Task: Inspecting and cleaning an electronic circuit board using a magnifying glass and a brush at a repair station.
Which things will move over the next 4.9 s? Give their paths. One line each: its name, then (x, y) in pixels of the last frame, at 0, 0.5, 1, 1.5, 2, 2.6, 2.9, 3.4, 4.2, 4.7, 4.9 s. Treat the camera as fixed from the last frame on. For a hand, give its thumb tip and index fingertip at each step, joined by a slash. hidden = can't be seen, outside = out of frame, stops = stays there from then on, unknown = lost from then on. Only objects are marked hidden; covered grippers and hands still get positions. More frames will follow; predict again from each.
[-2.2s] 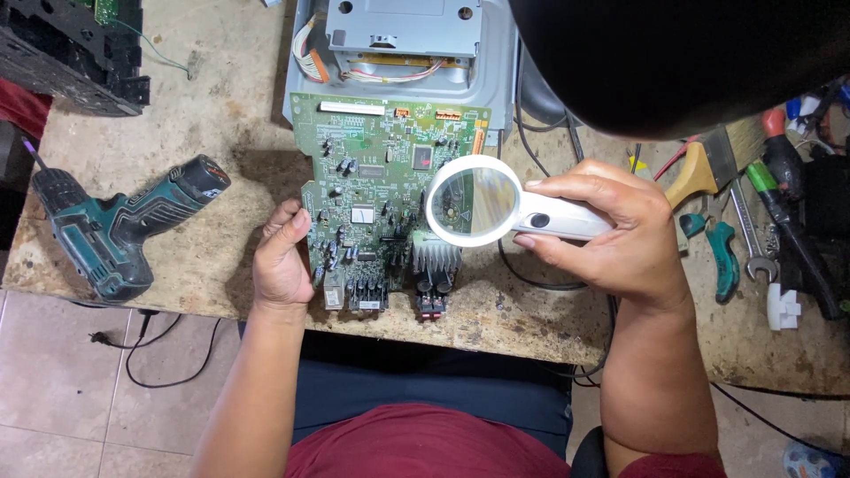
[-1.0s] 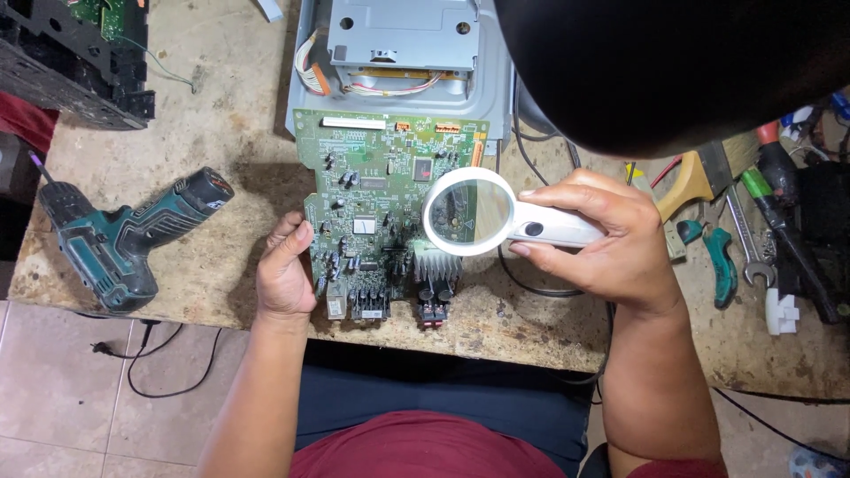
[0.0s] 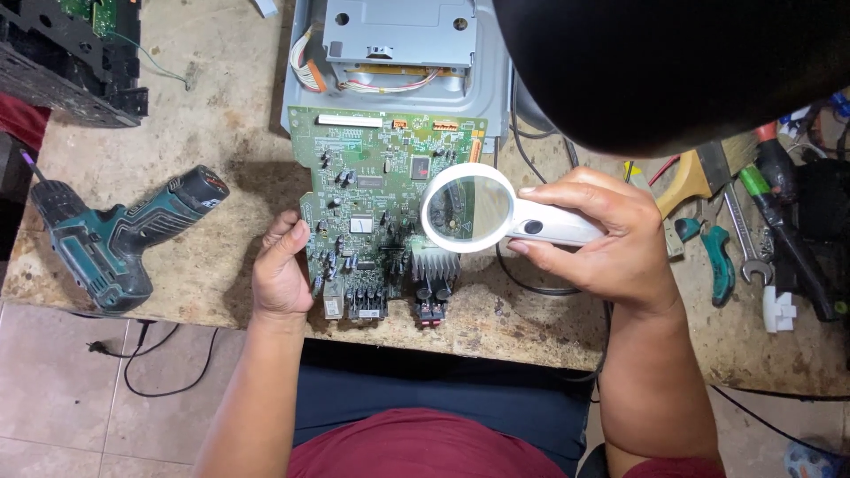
white magnifying glass: (506, 215) (524, 211) (517, 216) (520, 214) (517, 210) (521, 211) (520, 213) (519, 209) (517, 215) stops
right hand: (508, 245)/(526, 194) (520, 240)/(545, 189) (515, 244)/(538, 194) (517, 243)/(539, 192) (514, 242)/(538, 188) (516, 241)/(542, 187) (515, 242)/(541, 189) (513, 245)/(540, 187) (514, 247)/(539, 190) stops

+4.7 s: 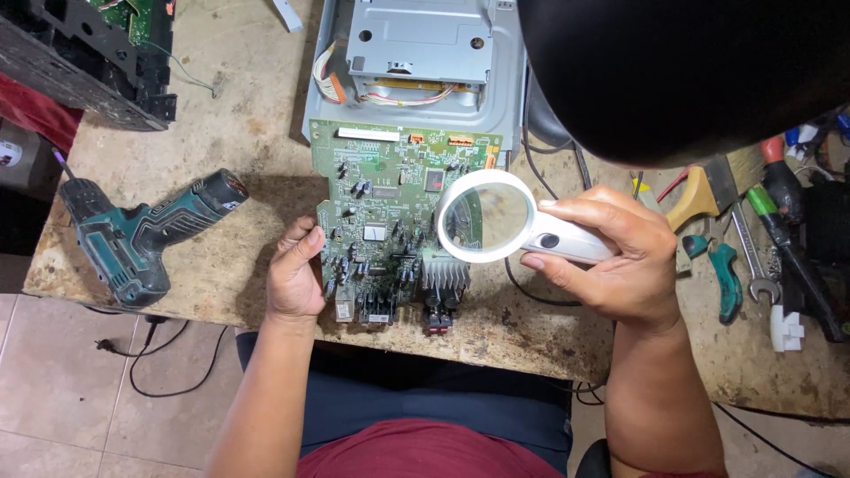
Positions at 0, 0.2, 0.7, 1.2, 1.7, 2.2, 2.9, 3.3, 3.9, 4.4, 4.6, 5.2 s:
white magnifying glass: (526, 227) (527, 227) (518, 238) (509, 260) (496, 271) (527, 230) (518, 238) (517, 238) (546, 213) (564, 249) (563, 244) (558, 250)
left hand: (316, 234)/(314, 222) (317, 235)/(312, 223) (317, 235)/(313, 223) (319, 236)/(316, 224) (323, 232)/(319, 218) (321, 231)/(318, 217) (317, 230)/(315, 217) (323, 226)/(321, 213) (326, 223)/(331, 208) (325, 218)/(324, 206) stops
right hand: (524, 256)/(547, 205) (523, 255)/(549, 205) (517, 270)/(538, 213) (515, 288)/(527, 233) (503, 296)/(507, 244) (523, 259)/(541, 210) (517, 264)/(533, 215) (516, 265)/(529, 217) (537, 247)/(553, 201) (553, 270)/(582, 255) (553, 266)/(580, 256) (509, 305)/(518, 295)

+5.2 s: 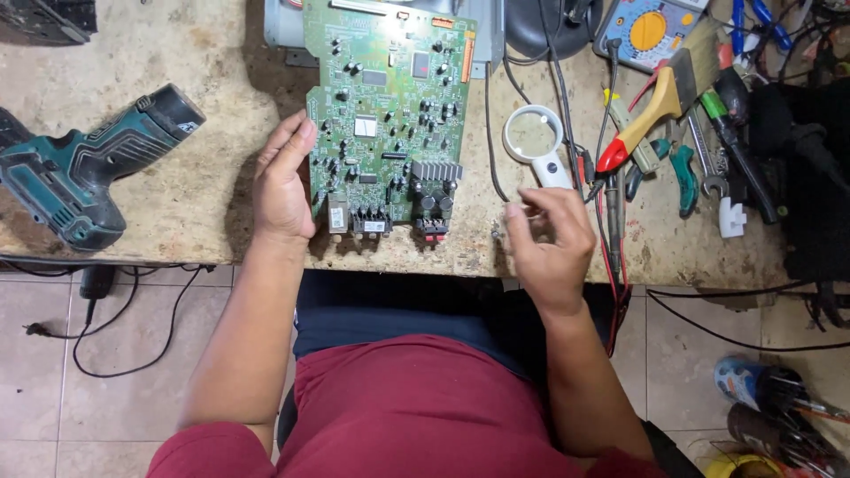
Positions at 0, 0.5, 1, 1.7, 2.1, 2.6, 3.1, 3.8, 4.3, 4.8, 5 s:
left hand: (308, 126)/(305, 113) (306, 126)/(302, 109) (308, 128)/(308, 113) (308, 130)/(309, 116) (309, 127)/(308, 112) (308, 131)/(306, 116) (305, 130)/(305, 116) (309, 127)/(308, 114) (302, 132)/(301, 119) (300, 144)/(296, 132) (304, 147)/(302, 137)
right hand: (509, 205)/(518, 192) (440, 236)/(445, 205) (443, 240)/(450, 207) (442, 232)/(452, 187) (440, 231)/(450, 185) (446, 230)/(461, 192) (442, 229)/(456, 194) (436, 237)/(451, 207) (447, 230)/(460, 213) (460, 217)/(471, 186) (459, 216)/(466, 184)

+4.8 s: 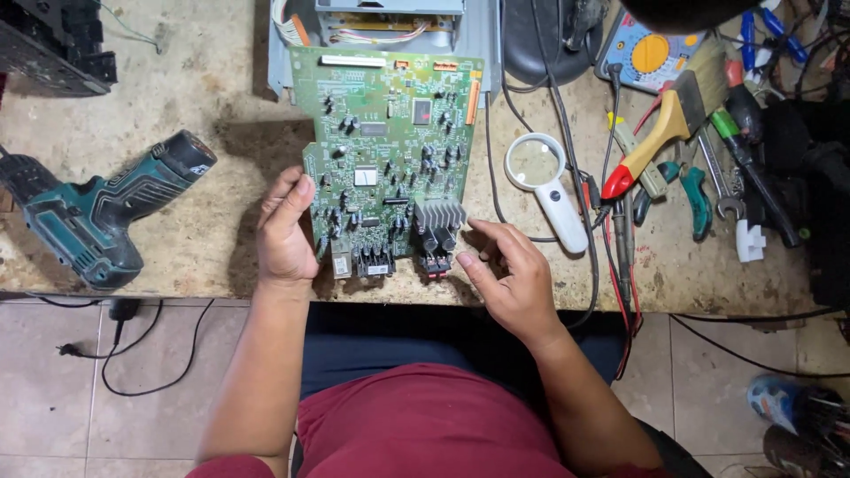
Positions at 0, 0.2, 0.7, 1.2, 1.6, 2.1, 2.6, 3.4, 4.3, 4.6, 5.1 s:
green circuit board: (390, 159) (392, 162) (398, 167) (396, 167) (396, 167) (400, 169) (407, 168) stops
left hand: (306, 185)/(303, 174) (310, 188)/(308, 179) (315, 187)/(313, 178) (313, 186)/(311, 175) (314, 186)/(312, 173) (316, 191)/(314, 178) (323, 184)/(323, 167) (327, 181)/(327, 161) stops
right hand: (462, 253)/(472, 222) (461, 251)/(468, 219) (460, 239)/(465, 211) (459, 245)/(468, 218) (461, 248)/(470, 221) (468, 247)/(470, 223) (473, 241)/(477, 223) (479, 240)/(480, 227) stops

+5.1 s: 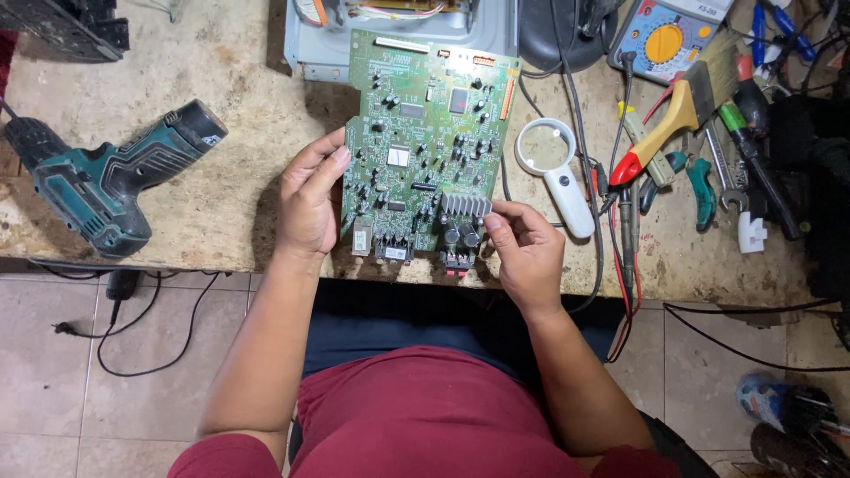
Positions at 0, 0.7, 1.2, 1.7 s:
green circuit board: (425, 146) (373, 213) (365, 205) (366, 197)
left hand: (345, 153)/(343, 130) (231, 186)/(304, 156) (259, 162)/(315, 146) (273, 140)/(314, 131)
right hand: (492, 218)/(493, 203) (472, 237)/(491, 205) (730, 201)/(776, 185) (777, 212)/(805, 197)

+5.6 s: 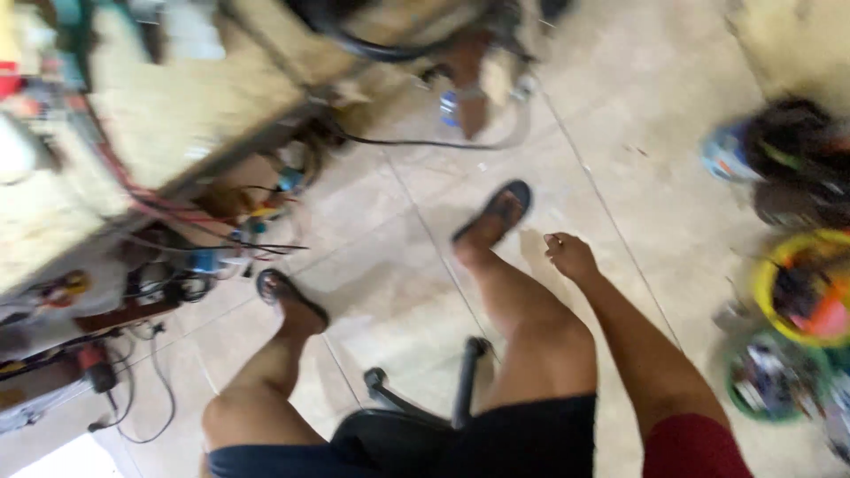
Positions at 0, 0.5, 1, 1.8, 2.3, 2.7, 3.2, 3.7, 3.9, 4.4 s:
plastic bottle with blue label: (450, 106) hidden hidden (24, 225) (12, 102) (31, 103) (22, 67) (43, 73) (32, 74) (28, 78)
right hand: (550, 239)/(545, 242) (395, 135)/(391, 124) (325, 125)/(331, 115) (45, 224)/(45, 169) outside (32, 168)/(61, 89) outside/(52, 77) outside/(62, 52) outside/(52, 51) outside/(34, 82)

